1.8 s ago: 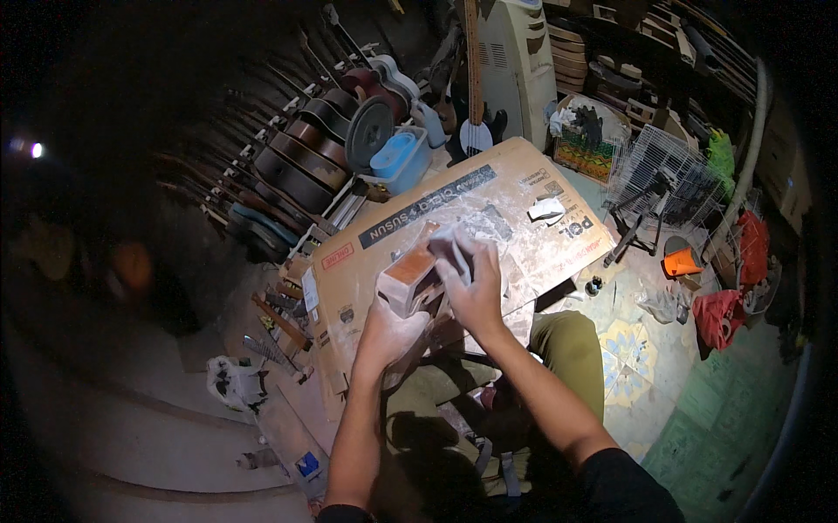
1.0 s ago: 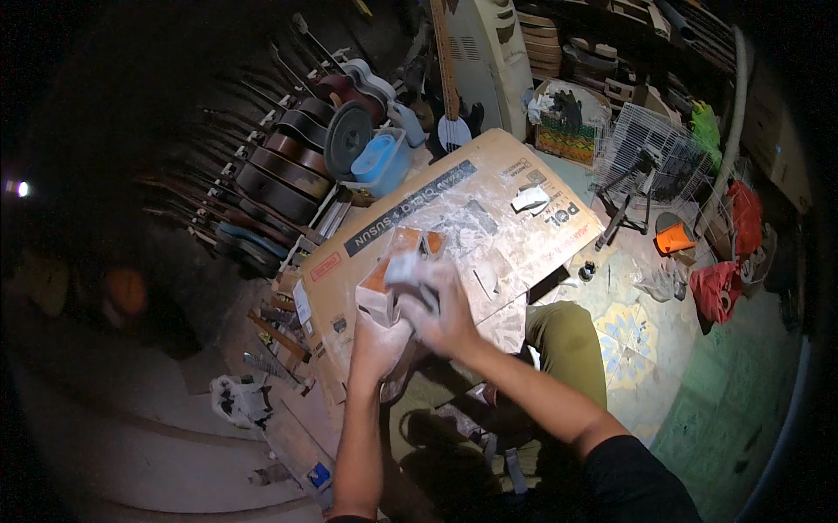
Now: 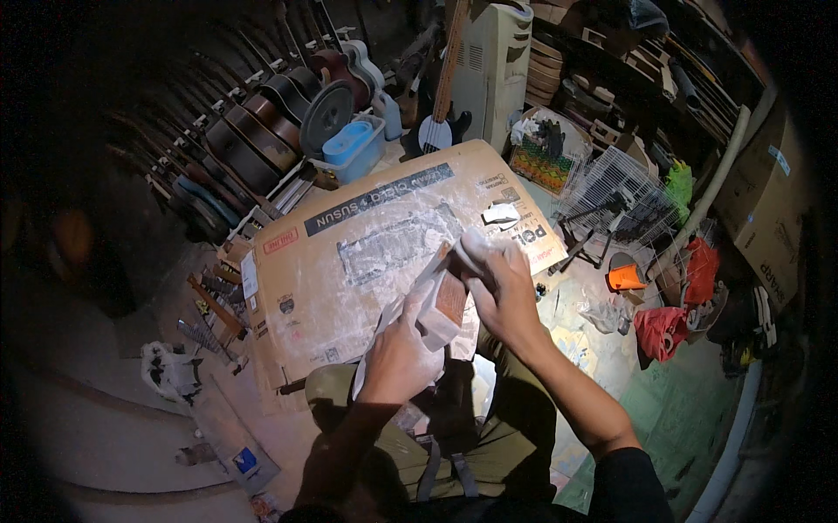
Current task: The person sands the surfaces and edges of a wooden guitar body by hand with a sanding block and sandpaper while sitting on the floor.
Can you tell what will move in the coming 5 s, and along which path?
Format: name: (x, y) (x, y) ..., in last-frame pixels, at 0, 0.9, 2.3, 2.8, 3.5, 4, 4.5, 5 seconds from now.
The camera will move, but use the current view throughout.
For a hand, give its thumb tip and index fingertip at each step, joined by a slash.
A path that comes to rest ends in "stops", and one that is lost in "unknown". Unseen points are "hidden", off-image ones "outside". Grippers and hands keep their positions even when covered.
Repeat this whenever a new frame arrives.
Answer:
wooden guitar body: (432, 301) (380, 273) (372, 324) (398, 326) (404, 325) (402, 325) (415, 327) (404, 330)
grey sanding block: (469, 259) (438, 296) hidden hidden hidden hidden hidden hidden
folded piece of sandpaper: (465, 254) (444, 288) (398, 325) (408, 317) (387, 364) (391, 378) (413, 340) (418, 312)
left hand: (428, 341)/(418, 292) (375, 319)/(359, 280) (384, 354)/(357, 312) (398, 370)/(375, 316) (399, 369)/(377, 322) (398, 376)/(380, 325) (410, 373)/(388, 327) (398, 362)/(381, 338)
right hand: (471, 286)/(467, 246) (444, 285)/(453, 285) (422, 343)/(395, 311) (434, 359)/(400, 327) (417, 401)/(381, 367) (422, 402)/(388, 372) (432, 377)/(406, 349) (436, 351)/(409, 322)

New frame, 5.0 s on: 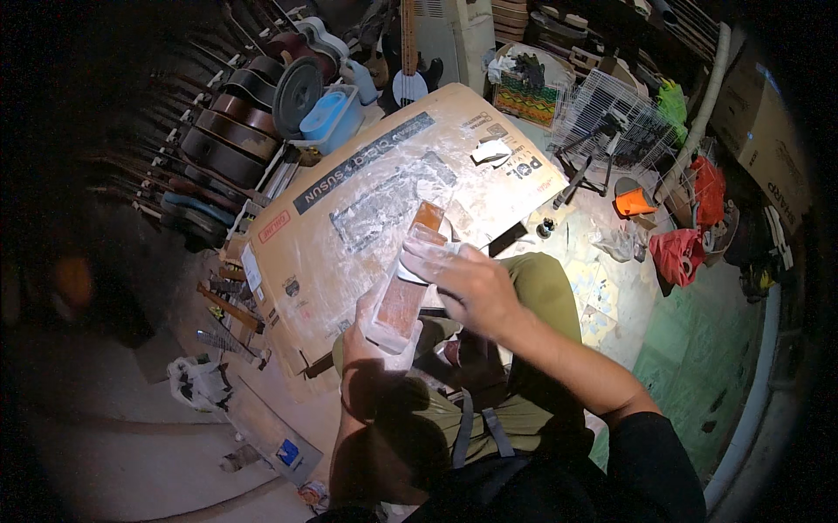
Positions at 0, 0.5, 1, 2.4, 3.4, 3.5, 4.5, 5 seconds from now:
wooden guitar body: (406, 288) (423, 284) (408, 299) (411, 307) (425, 305) (423, 307) (421, 299) (421, 287)
folded piece of sandpaper: (414, 265) (442, 282) (464, 313) (477, 270) (485, 330) (491, 308) (468, 311) (543, 233)
left hand: (406, 323)/(384, 301) (425, 326)/(395, 285) (448, 340)/(419, 284) (447, 344)/(432, 286) (460, 353)/(444, 296) (460, 351)/(443, 293) (443, 348)/(424, 298) (440, 332)/(403, 288)
right hand: (441, 304)/(406, 277) (460, 309)/(429, 283) (490, 322)/(458, 298) (498, 300)/(471, 275) (508, 337)/(472, 311) (511, 331)/(476, 305) (490, 336)/(454, 312) (566, 233)/(536, 216)

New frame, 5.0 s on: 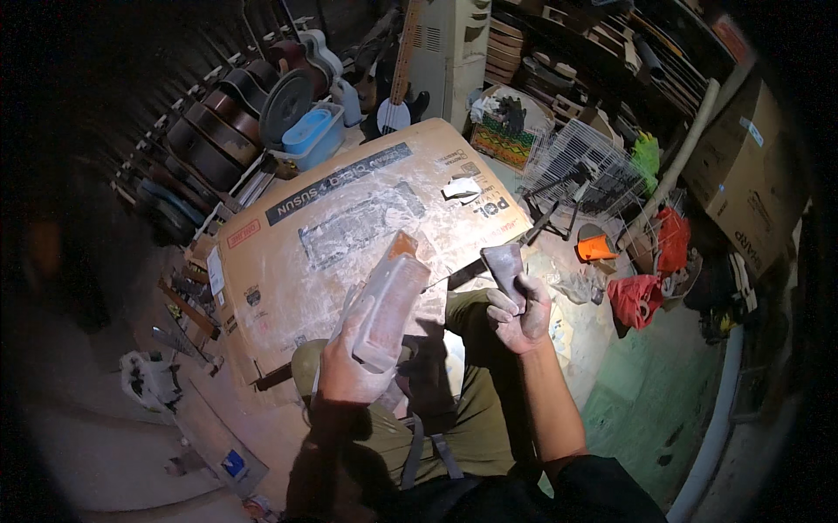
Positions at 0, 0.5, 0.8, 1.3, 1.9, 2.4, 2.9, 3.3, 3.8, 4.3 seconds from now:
wooden guitar body: (384, 307) (312, 268) (297, 255) (323, 272) (330, 289) (335, 268) (368, 285) (361, 294) stops
folded piece of sandpaper: (504, 268) (480, 291) (412, 289) (385, 289) (372, 293) (410, 278) (433, 261) (410, 259) stops
left hand: (398, 351)/(366, 306) (319, 299)/(285, 277) (332, 275)/(302, 273) (370, 295)/(337, 295) (326, 298)/(314, 255) (350, 270)/(322, 260) (391, 286)/(368, 271) (391, 287)/(373, 273) (390, 290)/(378, 276) (392, 291)/(378, 266)
right hand: (526, 270)/(500, 251) (488, 285)/(459, 277) (400, 301)/(400, 293) (370, 309)/(379, 277) (368, 314)/(368, 281) (402, 275)/(405, 275) (424, 263)/(428, 262) (407, 254)/(420, 258) stops

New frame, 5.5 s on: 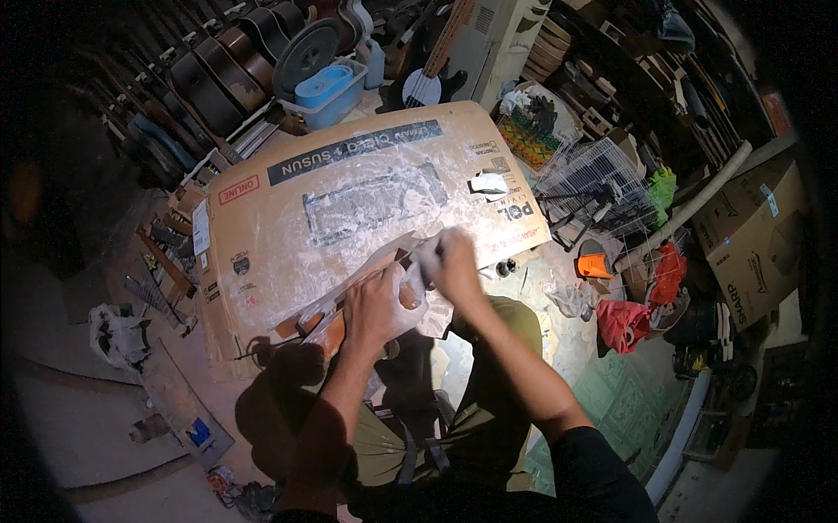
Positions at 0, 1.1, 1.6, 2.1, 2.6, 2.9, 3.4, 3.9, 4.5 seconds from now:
wooden guitar body: (373, 294) (379, 289) (385, 288) (355, 251) (325, 238) (328, 222) (322, 252) (333, 245) (348, 235)
folded piece of sandpaper: (427, 254) (443, 262) (459, 247) (458, 246) (439, 290) (449, 278) (493, 282) hidden (488, 252)
left hand: (410, 291)/(400, 264) (413, 297)/(400, 258) (413, 293)/(399, 264) (364, 221)/(352, 218) (352, 174)/(345, 172) (351, 170)/(342, 167) (340, 195)/(327, 189) (351, 202)/(340, 190) (344, 205)/(347, 185)
right hand: (415, 252)/(433, 251) (429, 263)/(443, 271) (446, 240)/(463, 254) (449, 241)/(459, 259) (444, 276)/(427, 279) (458, 258)/(440, 268) (488, 276)/(476, 273) unknown

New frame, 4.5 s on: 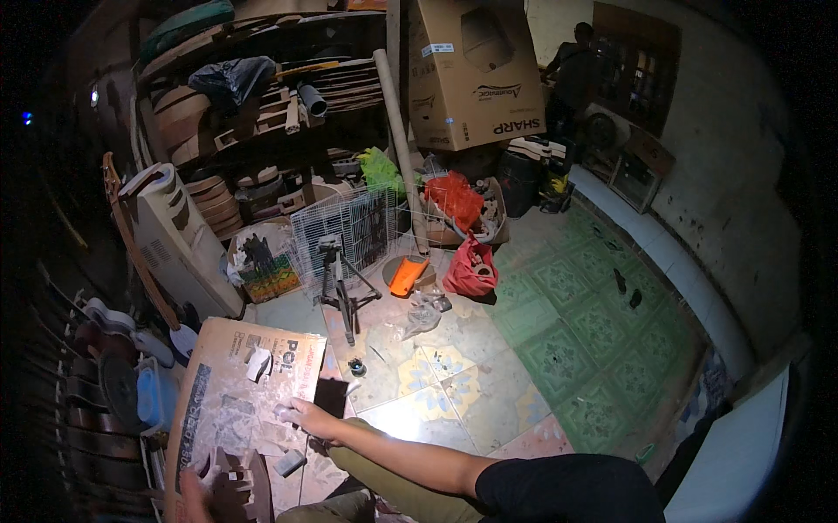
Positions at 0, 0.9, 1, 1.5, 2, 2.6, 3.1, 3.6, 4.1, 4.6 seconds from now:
folded piece of sandpaper: (287, 412) (292, 401) (291, 400) (290, 396) (294, 395) (294, 395) (297, 360) (241, 239) (291, 401) (302, 399)
left hand: (212, 476)/(202, 463) (230, 476)/(213, 459) (229, 477)/(214, 463) (228, 470)/(204, 457) (217, 459)/(197, 464) (197, 465)/(198, 470) (205, 453)/(199, 461) (204, 454)/(193, 465) (202, 458)/(194, 468) (218, 459)/(208, 466)
right hand: (277, 412)/(277, 411) (280, 397)/(283, 399) (281, 397)/(284, 399) (282, 392)/(284, 400) (285, 389)/(288, 397) (283, 393)/(281, 393) (289, 363)/(301, 346) (233, 245)/(241, 214) (290, 413)/(290, 385) (298, 410)/(300, 391)

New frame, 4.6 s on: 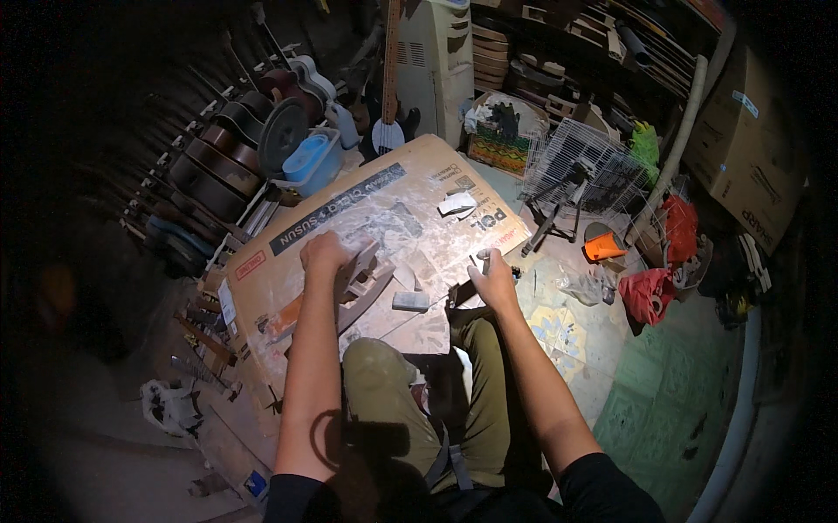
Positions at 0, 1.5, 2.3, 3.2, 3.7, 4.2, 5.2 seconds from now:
wooden guitar body: (343, 290) (354, 315) stops
folded piece of sandpaper: (481, 264) (381, 291) (373, 290) (379, 296) (385, 292) (394, 290) (412, 291)
left hand: (356, 249)/(335, 247) (378, 300)/(361, 294) (373, 301)/(361, 296) (383, 306)/(360, 295) (387, 305)/(362, 299) stops
right hand: (470, 270)/(484, 258) (398, 314)/(379, 291) (391, 320)/(371, 296) (398, 319)/(378, 294) (396, 320)/(380, 295) (401, 321)/(388, 288) (419, 317)/(407, 283)

